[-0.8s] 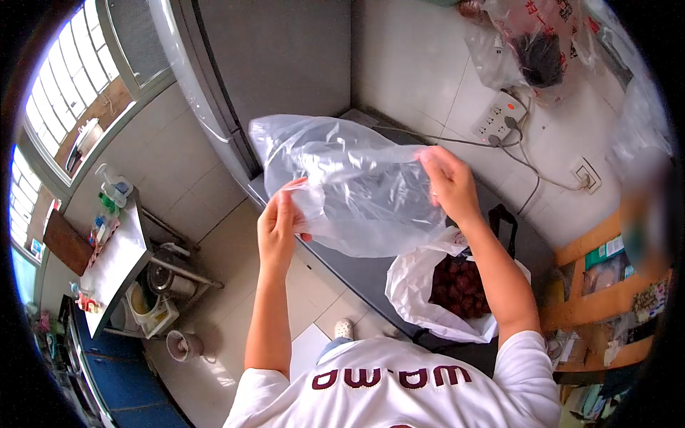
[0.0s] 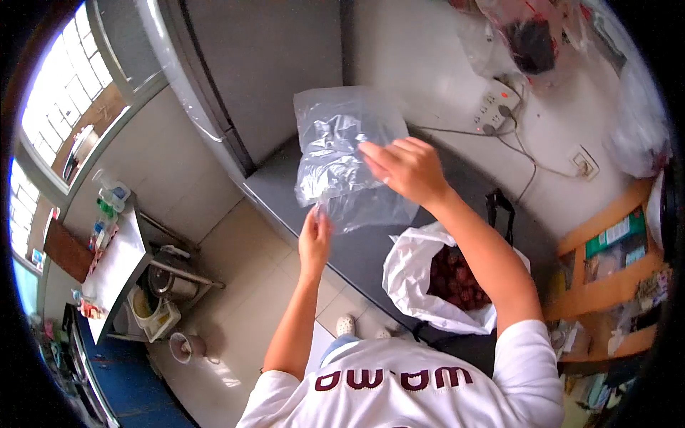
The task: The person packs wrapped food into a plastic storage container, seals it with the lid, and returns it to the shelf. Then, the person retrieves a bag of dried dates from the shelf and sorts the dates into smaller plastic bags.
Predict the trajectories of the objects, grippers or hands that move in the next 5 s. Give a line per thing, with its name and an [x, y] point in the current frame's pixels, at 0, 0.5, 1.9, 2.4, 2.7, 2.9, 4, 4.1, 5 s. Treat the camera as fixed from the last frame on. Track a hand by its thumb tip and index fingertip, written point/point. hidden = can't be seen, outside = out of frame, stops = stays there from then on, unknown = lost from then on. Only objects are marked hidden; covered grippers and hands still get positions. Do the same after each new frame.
clear plastic bag: [348, 158] [360, 175] [371, 221] [371, 217] [361, 219] [360, 219] [374, 225] [374, 225] [357, 215]
handful of dried dates: hidden hidden [462, 263] [422, 252] [385, 215] [384, 216] hidden hidden hidden
handful of dried dates: hidden hidden hidden hidden hidden hidden [461, 280] [460, 280] [383, 230]
left hand: [327, 218]/[319, 206] [345, 205]/[346, 182] [385, 178]/[380, 172] [401, 188]/[397, 179] [397, 190]/[394, 184] [394, 189]/[390, 183] [400, 208]/[403, 197] [403, 208]/[405, 197] [403, 196]/[404, 193]
right hand: [375, 161]/[368, 145] [442, 291]/[433, 282] [450, 269]/[459, 256] [424, 235]/[413, 227] [390, 187]/[382, 191] [443, 225]/[427, 215] [455, 294]/[460, 269] [453, 294]/[458, 269] [379, 227]/[379, 207]

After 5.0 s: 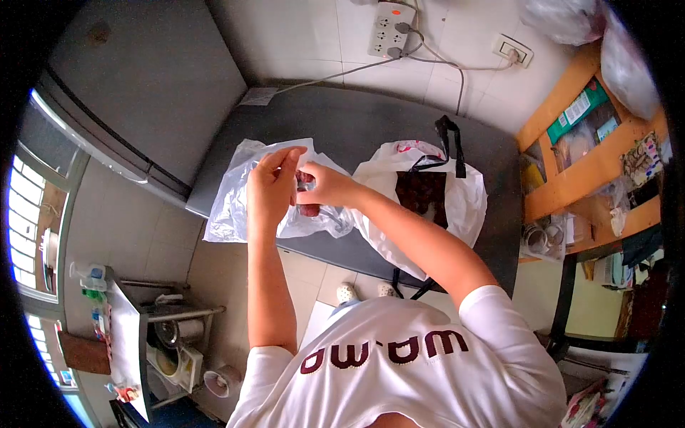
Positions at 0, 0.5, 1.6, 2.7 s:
clear plastic bag: [273, 193] [294, 188] [294, 188] [313, 192]
white bag of dates with black handles: [421, 203] [425, 201] [455, 186] [448, 192]
left hand: [299, 156]/[302, 152] [315, 187]/[305, 161] [370, 235]/[360, 187] [332, 187]/[337, 182]
right hand: [300, 195]/[294, 175] [455, 148]/[453, 112] [515, 178]/[528, 152] [418, 203]/[423, 182]

